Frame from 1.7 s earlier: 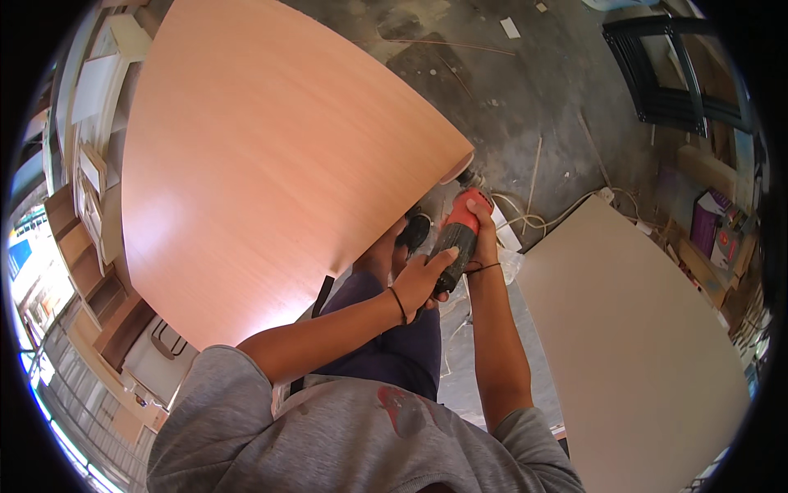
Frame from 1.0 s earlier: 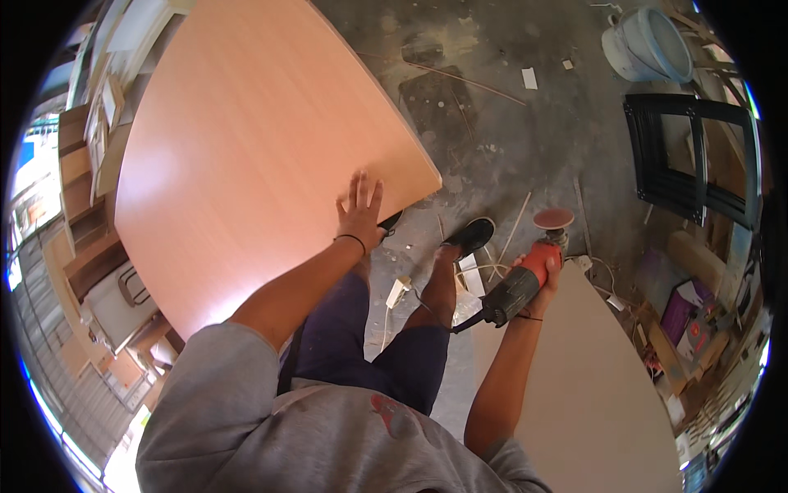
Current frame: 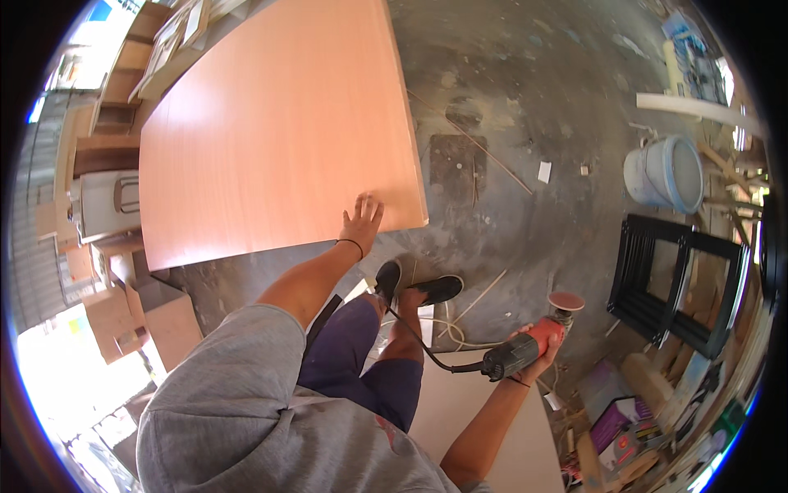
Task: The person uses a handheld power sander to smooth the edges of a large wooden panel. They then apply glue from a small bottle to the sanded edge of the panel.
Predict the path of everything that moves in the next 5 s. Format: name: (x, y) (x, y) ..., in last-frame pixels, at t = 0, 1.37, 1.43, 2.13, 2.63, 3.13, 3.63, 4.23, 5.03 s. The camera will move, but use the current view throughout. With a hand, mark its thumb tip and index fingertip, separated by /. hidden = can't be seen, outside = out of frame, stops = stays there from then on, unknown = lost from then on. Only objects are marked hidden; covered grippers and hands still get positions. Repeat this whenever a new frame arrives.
red and black power sander: (532, 344) (502, 236) (496, 240) (482, 249) (466, 259) (466, 257) (464, 257) (462, 261) (461, 271)
left hand: (366, 231)/(378, 202) (494, 280)/(521, 280) (489, 280)/(514, 284) (482, 278)/(503, 286) (465, 285)/(488, 298) (469, 278)/(489, 292) (466, 279)/(487, 292) (462, 285)/(485, 300) (458, 297)/(485, 312)
right hand: (556, 336)/(539, 320) (494, 212)/(493, 232) (486, 218)/(485, 236) (470, 230)/(472, 249) (453, 240)/(455, 256) (452, 239)/(454, 254) (451, 239)/(451, 255) (448, 245)/(448, 257) (447, 254)/(449, 267)

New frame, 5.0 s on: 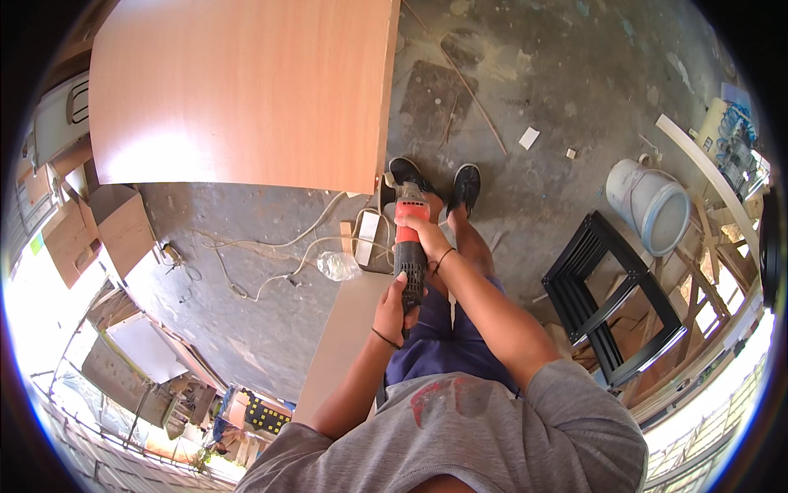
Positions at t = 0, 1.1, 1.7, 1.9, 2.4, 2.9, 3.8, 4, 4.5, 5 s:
left hand: (399, 275)/(422, 293) (385, 280)/(405, 289) (382, 278)/(401, 289) (382, 277)/(402, 288) (386, 276)/(405, 284) (390, 274)/(411, 292) (392, 273)/(413, 290) (393, 273)/(414, 290) (394, 274)/(412, 290) (399, 277)/(417, 291)

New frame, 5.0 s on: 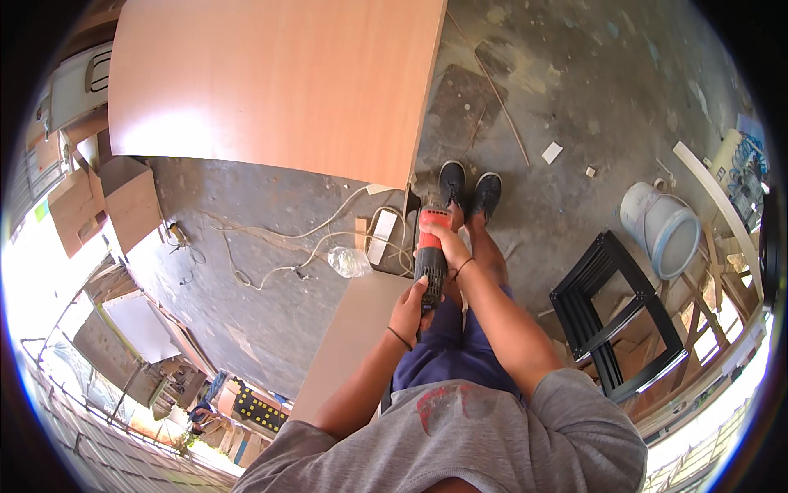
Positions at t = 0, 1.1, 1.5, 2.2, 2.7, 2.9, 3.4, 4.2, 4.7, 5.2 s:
red and black power sander: (431, 246) (437, 217) (455, 154) (461, 131) (480, 81) (488, 44) (496, 1) outside outside outside
left hand: (421, 276)/(437, 293) (425, 244)/(447, 264) (441, 173)/(458, 200) (448, 149)/(477, 175) (473, 83)/(504, 111) (486, 40)/(518, 67) outside/(527, 18) outside outside outside
right hand: (425, 223)/(423, 232) (435, 187)/(432, 199) (452, 124)/(446, 143) (454, 105)/(447, 127) (469, 63)/(465, 85) (478, 32)/(473, 54) outside/(481, 15) outside outside outside

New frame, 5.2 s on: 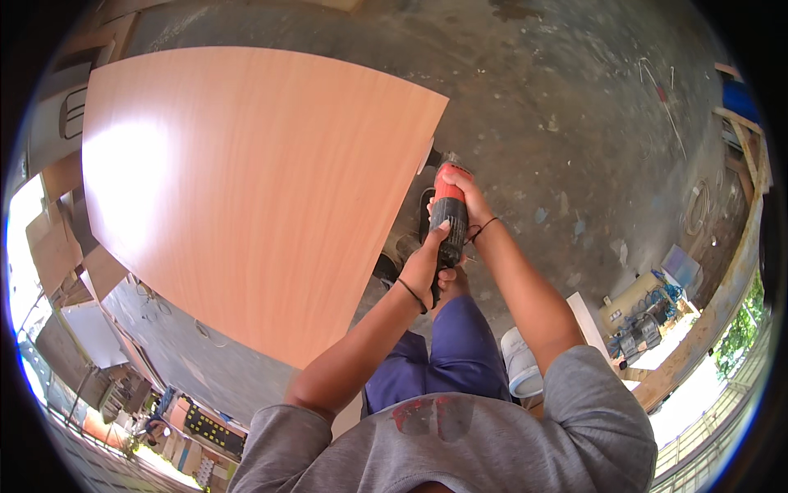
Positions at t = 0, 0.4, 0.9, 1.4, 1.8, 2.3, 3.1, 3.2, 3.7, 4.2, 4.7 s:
red and black power sander: (449, 203) (464, 165) (457, 182) (461, 185) (468, 172) (421, 258) (424, 232) (414, 256) (415, 245) (402, 275) (452, 162)
left hand: (440, 223)/(456, 252) (451, 183)/(468, 211) (443, 203)/(461, 230) (456, 205)/(471, 231) (464, 194)/(477, 219) (409, 284)/(425, 308) (402, 253)/(423, 280) (397, 276)/(417, 305) (391, 266)/(415, 293) (384, 292)/(406, 321) (433, 177)/(452, 209)
right hand: (448, 175)/(439, 187) (462, 134)/(450, 150) (454, 154)/(444, 166) (459, 153)/(451, 166) (470, 139)/(461, 151) (419, 230)/(412, 240) (418, 204)/(411, 215) (407, 228)/(403, 236) (408, 218)/(401, 224) (398, 245)/(391, 249) (446, 131)/(437, 142)

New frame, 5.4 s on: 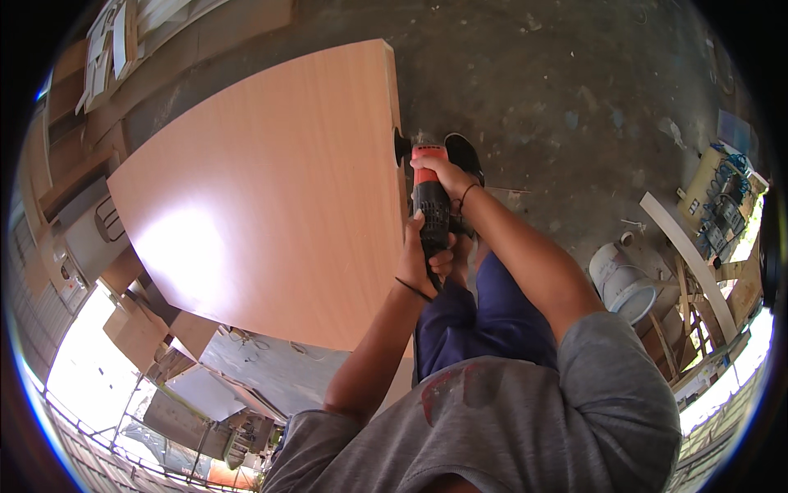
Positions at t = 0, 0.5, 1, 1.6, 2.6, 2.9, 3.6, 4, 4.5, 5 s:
red and black power sander: (430, 186) (434, 255) (434, 266) (441, 292) (438, 270) (440, 267) (440, 344) (438, 360) stops
left hand: (416, 213)/(445, 226) (424, 282)/(448, 298) (423, 292)/(449, 308) (433, 316)/(454, 329) (432, 294)/(450, 302) (435, 293)/(456, 303) (435, 363)/(449, 369) (434, 377)/(446, 381) (433, 386)/(444, 392) (436, 385)/(448, 391)
right hand: (415, 159)/(417, 176) (422, 230)/(423, 240) (421, 243)/(422, 251) (433, 268)/(433, 274) (428, 246)/(428, 250) (429, 243)/(430, 246) (433, 328)/(434, 328) (431, 346)/(433, 346) (433, 356)/(432, 358) (436, 351)/(436, 350)

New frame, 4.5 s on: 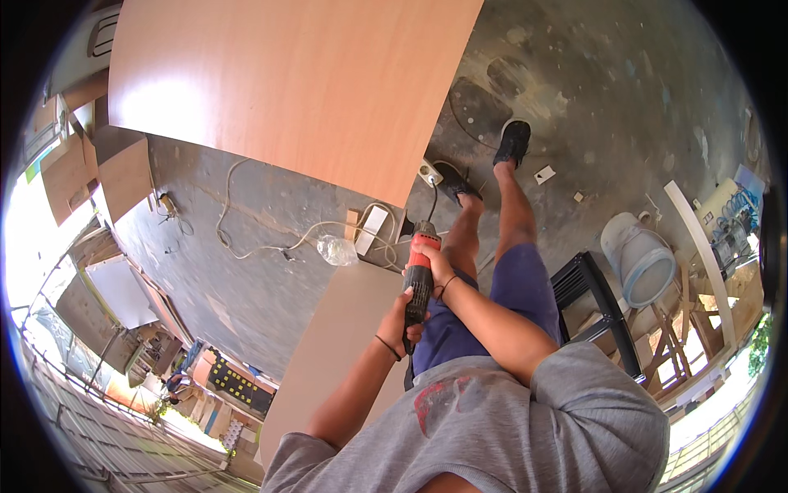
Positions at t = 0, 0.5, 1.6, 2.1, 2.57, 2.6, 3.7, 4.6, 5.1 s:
red and black power sander: (420, 267) (432, 250) (426, 266) (434, 233) (523, 160) (529, 157) outside outside outside
left hand: (407, 290)/(421, 306) (422, 278)/(435, 299) (416, 289)/(430, 306) (422, 257)/(438, 279) (506, 196)/(513, 217) (512, 191)/(517, 212) outside/(511, 11) outside/(518, 10) outside/(495, 13)
right hand: (417, 243)/(410, 254) (432, 226)/(425, 235) (427, 240)/(421, 250) (435, 205)/(427, 216) (523, 133)/(510, 144) (529, 129)/(516, 140) outside outside outside

